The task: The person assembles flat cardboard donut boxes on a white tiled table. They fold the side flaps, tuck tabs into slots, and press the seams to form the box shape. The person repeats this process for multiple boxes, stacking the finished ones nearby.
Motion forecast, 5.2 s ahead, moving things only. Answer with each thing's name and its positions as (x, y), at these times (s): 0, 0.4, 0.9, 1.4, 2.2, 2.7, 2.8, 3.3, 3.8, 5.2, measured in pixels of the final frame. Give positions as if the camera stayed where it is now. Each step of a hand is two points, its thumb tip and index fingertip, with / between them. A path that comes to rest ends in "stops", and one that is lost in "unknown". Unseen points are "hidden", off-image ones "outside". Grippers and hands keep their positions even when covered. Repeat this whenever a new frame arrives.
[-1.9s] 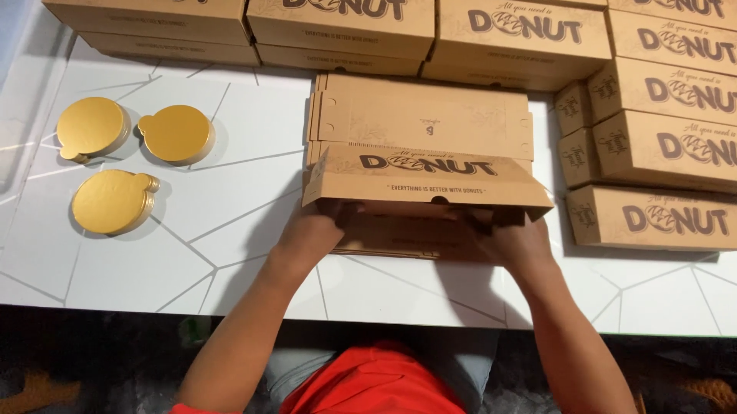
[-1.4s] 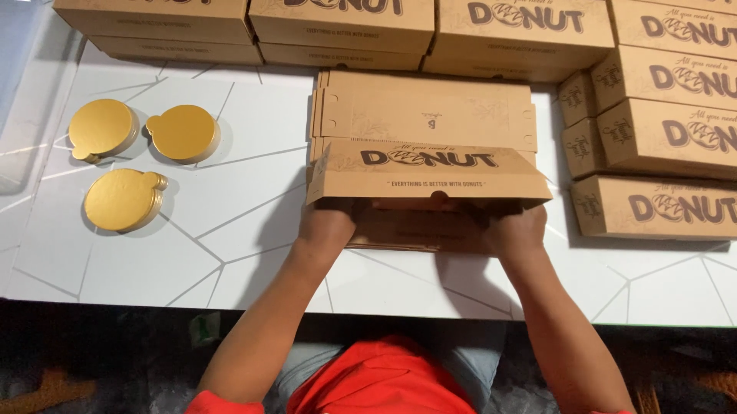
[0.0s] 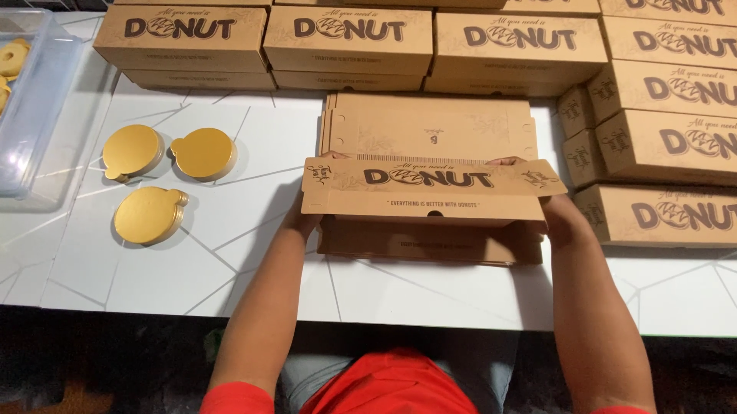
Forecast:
brown cardboard donut box: (428, 193) (426, 205) (424, 199) (424, 198) (422, 185) (420, 165) (420, 168) (421, 174) (385, 148) (352, 157)
left hand: (333, 194)/(327, 171) (264, 176)/(265, 151) (392, 233)/(393, 164) (377, 229)/(392, 163) (362, 214)/(365, 152) (341, 127)/(326, 122) (327, 136)/(348, 136) (366, 204)/(343, 145) (432, 192)/(393, 72) (385, 237)/(400, 209)
right hand: (512, 184)/(500, 161) (558, 191)/(551, 170) (399, 233)/(406, 176) (460, 225)/(457, 170) (502, 194)/(502, 159) (478, 188)/(485, 146) (487, 189)/(484, 147) (502, 185)/(491, 141) (431, 191)/(430, 163) (422, 217)/(414, 195)

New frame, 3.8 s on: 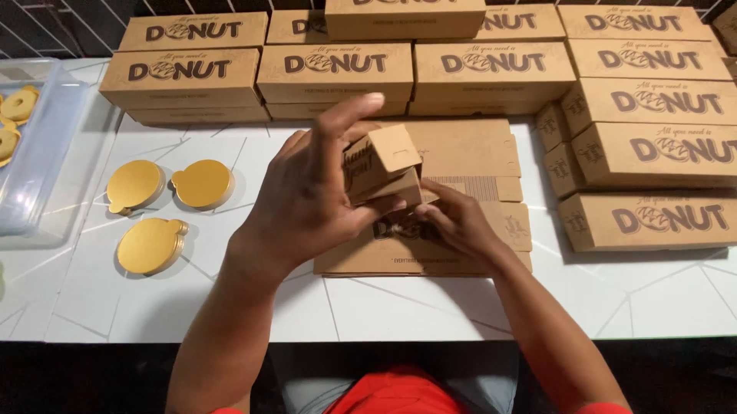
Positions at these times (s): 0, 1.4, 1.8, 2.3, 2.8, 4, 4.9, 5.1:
brown cardboard donut box: (374, 170) (344, 180) (356, 178) (405, 167) (435, 191) (438, 174) (438, 164) (437, 164)
left hand: (414, 209)/(368, 106) (379, 255)/(391, 227) (385, 235)/(400, 235) (349, 224)/(351, 219) (348, 219)/(349, 205) (346, 224)/(350, 212) (361, 226)/(362, 219) (361, 224)/(360, 218)
right hand: (421, 208)/(418, 182) (414, 233)/(405, 213) (402, 227)/(398, 193) (380, 236)/(378, 232) (397, 238)/(379, 234) (378, 227)/(379, 231) (388, 219)/(387, 227) (386, 223)/(384, 231)

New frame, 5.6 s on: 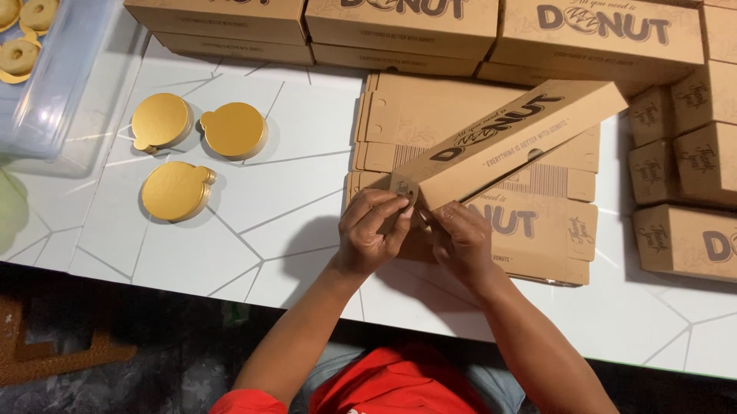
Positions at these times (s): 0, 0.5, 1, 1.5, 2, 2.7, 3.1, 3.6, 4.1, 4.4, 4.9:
brown cardboard donut box: (504, 147) (505, 148) (503, 143) (503, 145) (500, 148) (502, 157) (496, 174) (488, 179) (487, 182) stops
left hand: (406, 208)/(410, 203) (410, 203)/(409, 206) (413, 204)/(411, 205) (413, 205)/(412, 206) (420, 217)/(419, 214) (414, 203)/(416, 213) (388, 192)/(386, 183) (368, 198)/(401, 165) (372, 202)/(407, 174) (377, 192)/(408, 184) (392, 188)/(404, 184)
right hand: (432, 214)/(423, 218) (431, 211)/(424, 217) (437, 191)/(437, 225) (431, 204)/(442, 217) (442, 197)/(463, 225) (443, 198)/(462, 235) (453, 191)/(454, 201) (442, 199)/(430, 205) (433, 218)/(447, 187) (428, 200)/(415, 174) (411, 207)/(414, 173)

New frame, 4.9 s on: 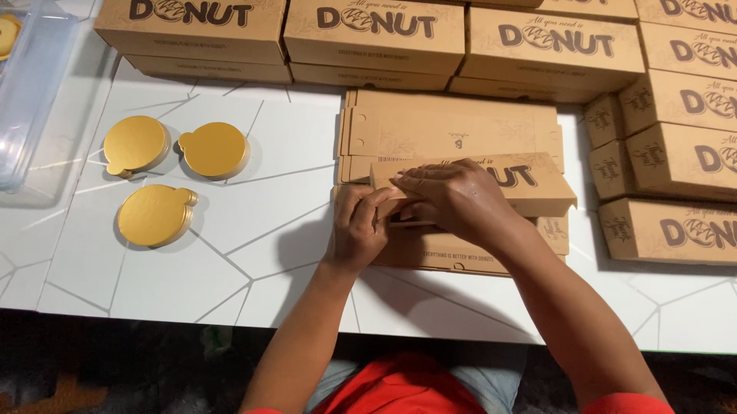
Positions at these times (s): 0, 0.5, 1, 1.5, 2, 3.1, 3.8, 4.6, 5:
brown cardboard donut box: (470, 190) (474, 190) (479, 190) (473, 194) (459, 186) (406, 164) (410, 184) (400, 175) (396, 179)
left hand: (381, 196)/(394, 191) (394, 202)/(397, 184) (392, 218)/(392, 183) (386, 234)/(398, 202) (377, 210)/(379, 195) (449, 133)/(482, 122) (513, 172)/(503, 166) (499, 176)/(467, 206) (490, 181)/(456, 200)
right hand: (401, 214)/(402, 181) (410, 208)/(405, 178) (421, 224)/(406, 180) (420, 230)/(396, 184) (517, 225)/(495, 178) (518, 179)/(523, 159) (523, 171)/(522, 164) (498, 180)/(506, 158) (506, 181)/(506, 171)

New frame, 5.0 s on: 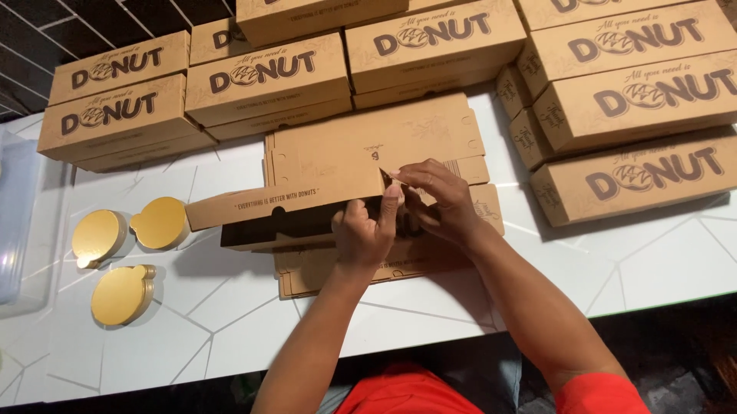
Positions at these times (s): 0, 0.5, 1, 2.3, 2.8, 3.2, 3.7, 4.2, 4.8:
brown cardboard donut box: (299, 213) (299, 195) (307, 182) (312, 179) (320, 188) (333, 169) (345, 163) (350, 167) (348, 170)
left hand: (394, 188)/(375, 212) (390, 184)/(396, 187) (395, 182)/(398, 185) (387, 179)/(392, 187) (282, 227)/(238, 160) (252, 202)/(240, 153) (260, 201)/(272, 159) (252, 196)/(248, 147) (259, 214)/(272, 173)
right hand: (403, 186)/(394, 179) (406, 166)/(400, 162) (406, 163)/(406, 158) (403, 172)/(419, 153) (409, 180)/(391, 148) (431, 137)/(415, 119) (441, 141)/(415, 119) (458, 140)/(450, 107) (443, 166)/(435, 127)

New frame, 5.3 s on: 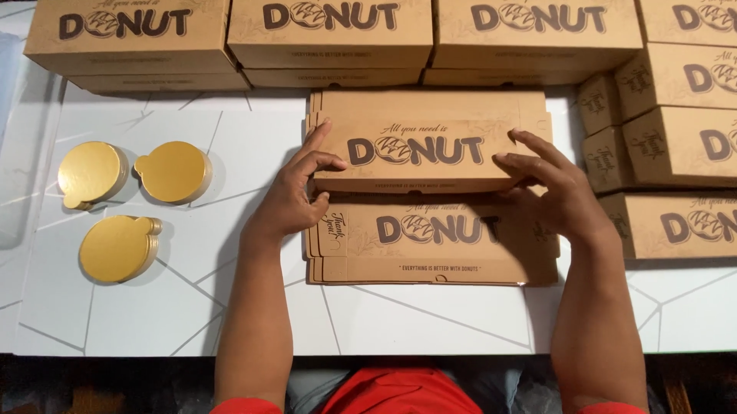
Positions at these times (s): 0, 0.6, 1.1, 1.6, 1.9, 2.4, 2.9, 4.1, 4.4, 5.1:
brown cardboard donut box: (415, 155) (416, 152) (414, 154) (415, 155) (415, 155) (413, 155) (420, 151) stops
left hand: (318, 196)/(344, 174) (394, 188)/(382, 116) (392, 191)/(383, 115) (385, 192)/(382, 115) (391, 189)/(384, 115) (389, 189)/(384, 115) (389, 188)/(384, 115) (364, 180)/(361, 128) (383, 177)/(381, 131) (376, 172)/(372, 129)
right hand: (511, 193)/(501, 161) (415, 193)/(408, 128) (433, 198)/(424, 131) (452, 197)/(441, 127) (423, 189)/(420, 129) (424, 190)/(415, 136) (484, 182)/(453, 126) (487, 168)/(505, 118) (463, 173)/(462, 133) (500, 169)/(496, 132)

